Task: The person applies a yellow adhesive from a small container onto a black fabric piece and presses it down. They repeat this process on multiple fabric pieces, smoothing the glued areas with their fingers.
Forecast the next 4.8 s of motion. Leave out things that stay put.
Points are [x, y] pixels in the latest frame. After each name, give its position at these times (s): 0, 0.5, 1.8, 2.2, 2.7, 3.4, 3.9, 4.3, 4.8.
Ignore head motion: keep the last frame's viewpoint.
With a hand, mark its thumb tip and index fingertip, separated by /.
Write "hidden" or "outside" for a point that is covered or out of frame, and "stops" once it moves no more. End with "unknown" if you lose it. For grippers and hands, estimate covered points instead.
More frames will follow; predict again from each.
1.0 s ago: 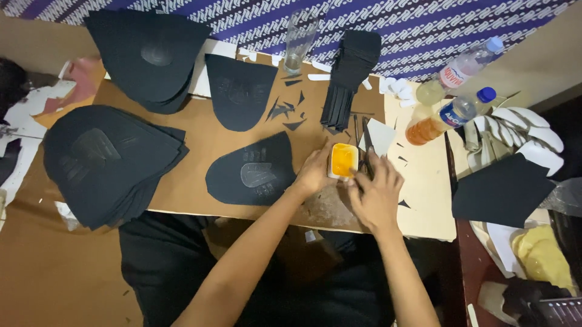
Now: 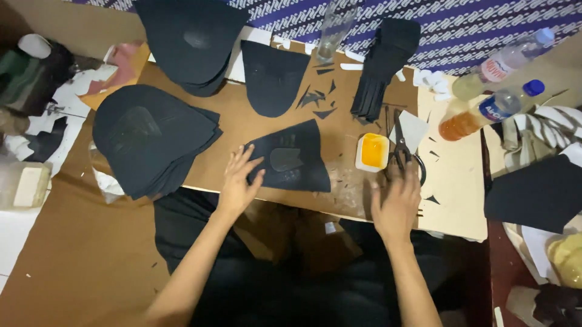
left hand: [263, 171]/[264, 159] [273, 174]/[275, 163] [271, 175]/[275, 163] [272, 176]/[275, 163] [268, 162]/[266, 146] [266, 163]/[267, 153] [262, 159]/[258, 140] [264, 157]/[249, 142] [258, 174]/[253, 157]
right hand: [372, 184]/[386, 181] [292, 193]/[281, 182] [291, 193]/[281, 184] [294, 193]/[288, 187] [310, 212]/[309, 195] [282, 196]/[281, 184] [337, 209]/[349, 201] [341, 208]/[358, 194] [343, 208]/[359, 196]

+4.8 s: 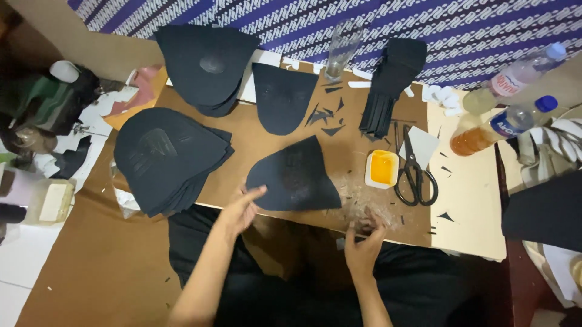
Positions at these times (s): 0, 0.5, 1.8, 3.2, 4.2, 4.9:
black rounded fabric piece: [295, 178] [284, 172] [287, 160] [280, 110] [280, 90] [280, 90]
left hand: [268, 191]/[264, 173] [268, 160]/[270, 144] [276, 176]/[255, 176] [271, 137]/[263, 129] [382, 190]/[375, 151] [378, 190]/[376, 151]
right hand: [353, 224]/[369, 212] [351, 225]/[367, 212] [348, 225]/[368, 210] [348, 226]/[366, 211] [400, 183]/[398, 161] [393, 195]/[398, 180]

